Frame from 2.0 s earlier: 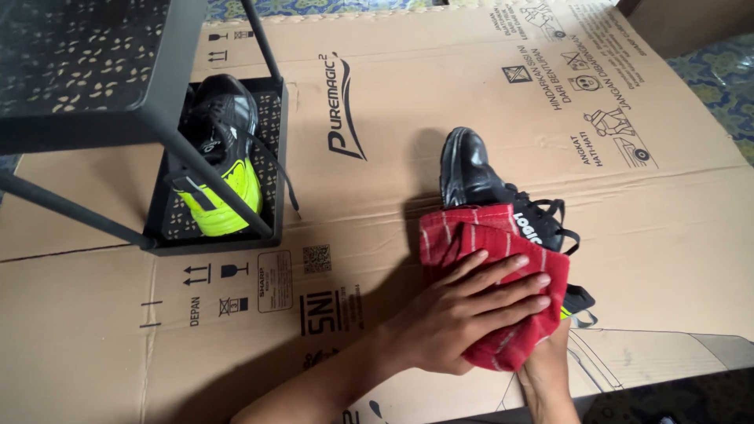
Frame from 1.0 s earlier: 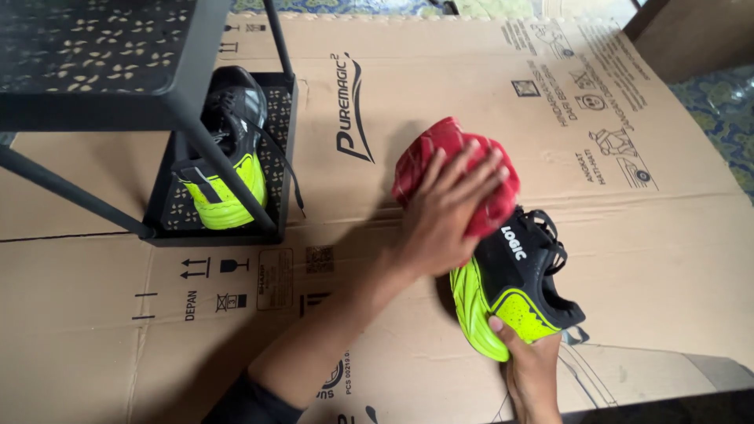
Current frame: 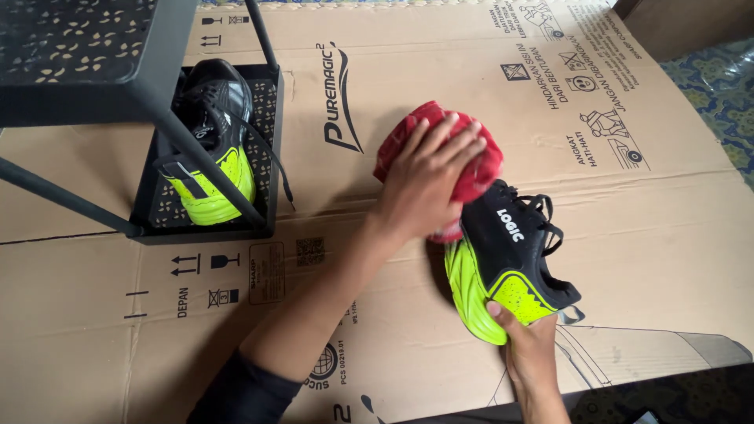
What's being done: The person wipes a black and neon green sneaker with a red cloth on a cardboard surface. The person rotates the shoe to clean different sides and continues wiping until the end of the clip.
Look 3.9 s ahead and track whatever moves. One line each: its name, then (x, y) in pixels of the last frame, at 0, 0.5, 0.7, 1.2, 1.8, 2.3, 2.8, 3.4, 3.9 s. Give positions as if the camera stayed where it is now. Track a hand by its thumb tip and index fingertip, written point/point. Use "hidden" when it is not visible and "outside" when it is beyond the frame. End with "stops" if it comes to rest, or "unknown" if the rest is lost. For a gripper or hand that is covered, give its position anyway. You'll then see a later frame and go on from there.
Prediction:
red cloth with white stripes: (441, 163) (476, 218) (498, 267) (465, 217) (447, 159) (497, 266) (454, 194) (444, 162) (481, 234)
left hand: (454, 198)/(486, 140) (514, 287)/(530, 217) (519, 338)/(551, 272) (459, 296)/(489, 255) (479, 173)/(482, 122) (524, 338)/(547, 264) (477, 248)/(500, 185) (484, 142)/(461, 141) (518, 294)/(531, 226)
right hand: (489, 306)/(507, 270) (497, 306)/(523, 268) (518, 300)/(534, 262) (501, 304)/(517, 267) (492, 305)/(511, 272) (518, 301)/(529, 263) (494, 305)/(511, 271) (481, 307)/(494, 283) (500, 305)/(518, 268)

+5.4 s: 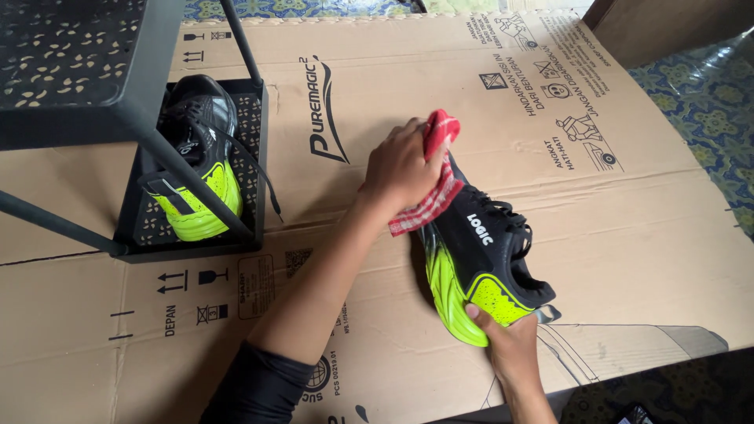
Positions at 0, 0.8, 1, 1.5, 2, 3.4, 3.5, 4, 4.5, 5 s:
black and neon green sneaker: (475, 239) (477, 232) (481, 241) (481, 244) (478, 244) (475, 238) (480, 245) (482, 236) (489, 237) (480, 220)
red cloth with white stripes: (431, 171) (472, 258) (465, 251) (427, 179) (433, 171) (443, 235) (434, 215) (437, 170) (452, 194) (472, 257)
left hand: (447, 139)/(439, 133) (504, 319)/(521, 252) (495, 332)/(515, 250) (458, 182)/(463, 146) (465, 145)/(449, 144) (469, 294)/(494, 245) (466, 263)/(486, 221) (453, 144)/(447, 116) (489, 235)/(498, 189) (487, 325)/(515, 262)
right hand: (469, 308)/(483, 280) (491, 307)/(506, 269) (486, 309)/(502, 271) (473, 309)/(487, 279) (476, 310)/(490, 284) (474, 308)/(491, 269) (472, 308)/(489, 271) (480, 303)/(496, 266) (488, 299)/(502, 264) (497, 295)/(507, 257)

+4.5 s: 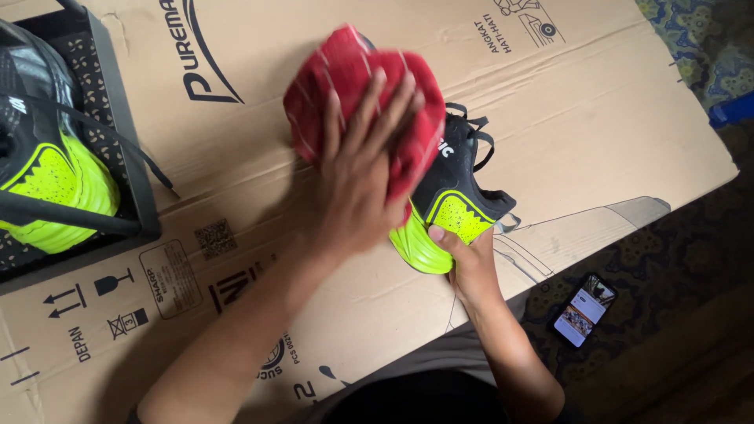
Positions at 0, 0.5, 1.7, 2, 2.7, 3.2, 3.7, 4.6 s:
black and neon green sneaker: (424, 159) (411, 140) (420, 163) (418, 151) (413, 165) (419, 161) (427, 153) (414, 167)
red cloth with white stripes: (365, 115) (402, 190) (377, 156) (401, 225) (323, 127) (359, 196) (397, 241) (295, 49)
left hand: (418, 159)/(420, 99) (430, 261)/(449, 186) (427, 215)/(421, 132) (414, 304)/(434, 219) (345, 143)/(341, 85) (387, 245)/(383, 180) (423, 310)/(433, 221) (290, 22)/outside
right hand: (432, 229)/(444, 185) (440, 223)/(449, 177) (429, 235)/(443, 188) (439, 231)/(446, 189) (417, 240)/(429, 207) (428, 237)/(439, 197) (443, 228)/(449, 192) (424, 244)/(437, 208)

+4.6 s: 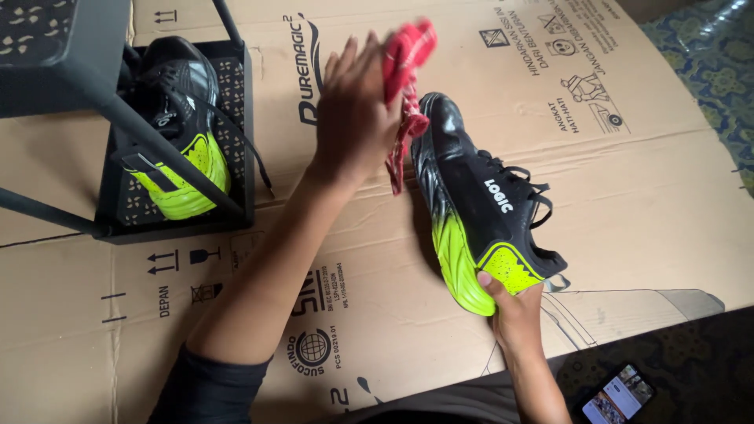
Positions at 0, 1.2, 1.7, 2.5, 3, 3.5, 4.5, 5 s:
black and neon green sneaker: (478, 206) (433, 212) (431, 214) (435, 197) (434, 216) (414, 202) (422, 194) (427, 207)
red cloth with white stripes: (403, 94) (403, 136) (408, 144) (413, 112) (419, 146) (386, 120) (431, 196) (411, 163)
left hand: (406, 74)/(407, 46) (434, 94)/(429, 106) (464, 145)/(429, 160) (463, 131)/(472, 113) (455, 190)/(459, 155) (399, 125)/(410, 99) (453, 257)/(479, 222) (439, 205)/(446, 176)
right hand: (479, 276)/(493, 247) (418, 283)/(487, 220) (417, 282)/(484, 221) (443, 267)/(469, 205) (440, 275)/(443, 233) (431, 280)/(438, 235) (431, 283)/(475, 224) (423, 282)/(488, 220)

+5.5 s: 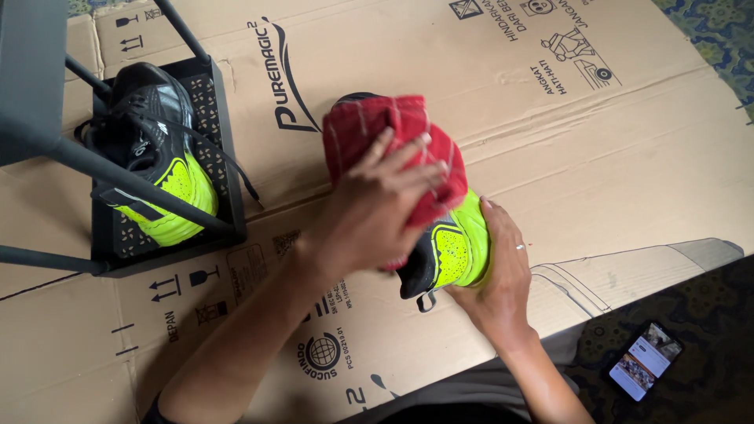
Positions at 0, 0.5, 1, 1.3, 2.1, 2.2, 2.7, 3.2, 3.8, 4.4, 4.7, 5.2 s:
black and neon green sneaker: (422, 203) (413, 194) (419, 204) (416, 201) (413, 198) (412, 196) (415, 205) (408, 201) (410, 197) (417, 194) (418, 200) (405, 186)
red cloth with white stripes: (395, 163) (428, 221) (386, 142) (401, 156) (362, 121) (362, 118) (377, 127) (374, 125) (353, 120) (342, 134) (372, 138) (434, 239)
left hand: (448, 205)/(443, 178) (455, 292)/(459, 269) (434, 177)/(428, 151) (448, 207)/(446, 168) (382, 101)/(384, 85) (367, 93)/(373, 95) (420, 165)/(438, 126) (433, 140)/(427, 113) (351, 88)/(356, 90) (337, 111)/(354, 138) (424, 170)/(426, 132) (479, 288)/(485, 224)
right hand: (431, 269)/(486, 205) (441, 262)/(474, 215) (435, 270)/(483, 204) (436, 270)/(484, 207) (437, 274)/(484, 207) (437, 273)/(484, 208) (441, 278)/(483, 211) (441, 277)/(482, 209) (434, 277)/(481, 209) (435, 275)/(486, 206) (435, 274)/(484, 208) (451, 280)/(470, 237)

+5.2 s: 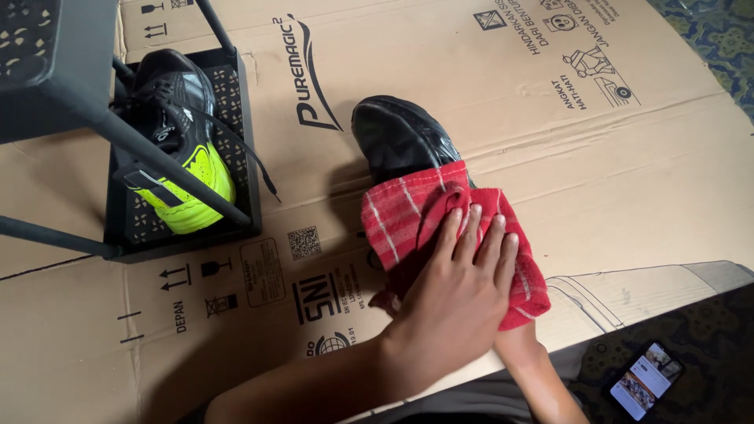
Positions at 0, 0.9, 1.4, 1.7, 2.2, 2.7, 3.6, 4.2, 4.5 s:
black and neon green sneaker: (424, 188) (443, 183) (431, 165) (429, 168) (470, 181) (495, 211) (487, 205) stops
red cloth with white stripes: (455, 241) (443, 249) (412, 232) (413, 237) (409, 219) (394, 197) (405, 177) (418, 160) (396, 182)
left hand: (498, 292)/(507, 230) (474, 312)/(501, 249) (439, 288)/(460, 238) (438, 296)/(463, 243) (435, 279)/(451, 224) (397, 178)/(385, 139) (400, 152)/(409, 150) (419, 143)/(434, 155) (411, 174)/(415, 135)
right hand: (465, 284)/(487, 242) (466, 262)/(498, 232) (472, 278)/(488, 212) (498, 177)/(429, 115) (507, 206)/(502, 150) (466, 263)/(514, 202) (489, 249)/(531, 174) (484, 244)/(529, 175) (482, 242)/(536, 181)

